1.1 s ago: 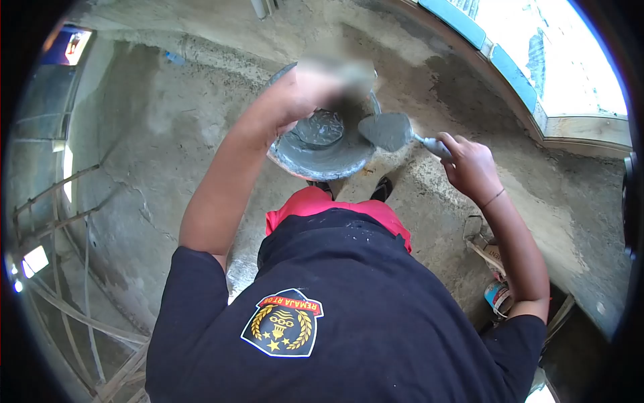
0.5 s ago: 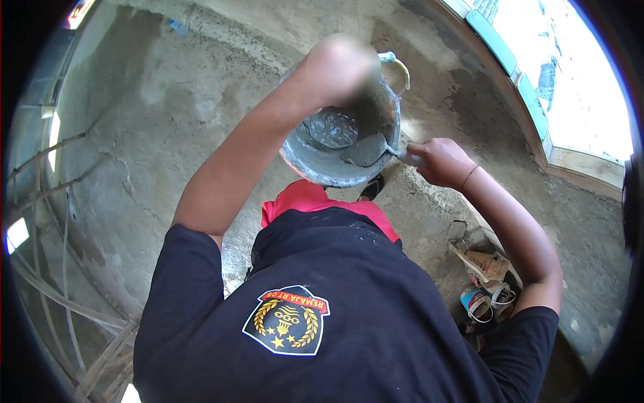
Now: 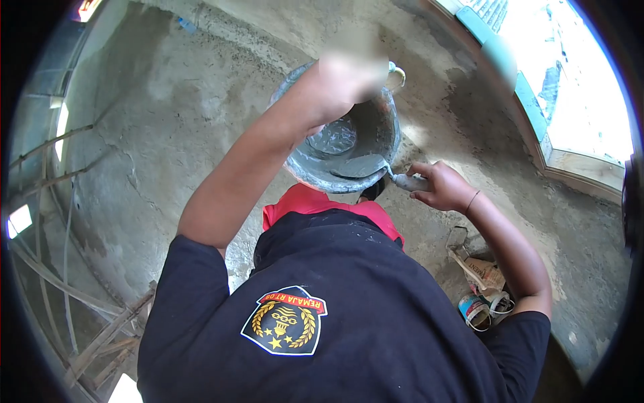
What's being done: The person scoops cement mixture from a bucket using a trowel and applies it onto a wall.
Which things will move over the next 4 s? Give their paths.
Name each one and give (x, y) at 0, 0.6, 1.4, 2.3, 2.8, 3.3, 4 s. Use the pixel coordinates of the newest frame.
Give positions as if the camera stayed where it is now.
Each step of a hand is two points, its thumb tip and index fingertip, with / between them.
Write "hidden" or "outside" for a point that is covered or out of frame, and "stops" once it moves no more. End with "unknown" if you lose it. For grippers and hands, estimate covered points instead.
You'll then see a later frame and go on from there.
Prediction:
gray cement bucket with handle: (335, 129) (422, 125) (416, 142) (379, 136) (380, 141) (366, 144) (393, 141)
metal masonry trowel: (375, 169) (424, 160) (461, 138) (449, 115) (452, 105) (457, 105) (459, 100)
left hand: (372, 79)/(376, 89) (424, 80)/(426, 89) (398, 114)/(401, 119) (349, 112)/(354, 118) (358, 121)/(363, 126) (344, 125)/(351, 131) (394, 123)/(347, 93)
right hand: (418, 197)/(413, 176) (444, 203)/(451, 188) (459, 163)/(465, 154) (447, 150)/(452, 145) (454, 139)/(460, 136) (459, 142)/(466, 138) (463, 140)/(469, 137)

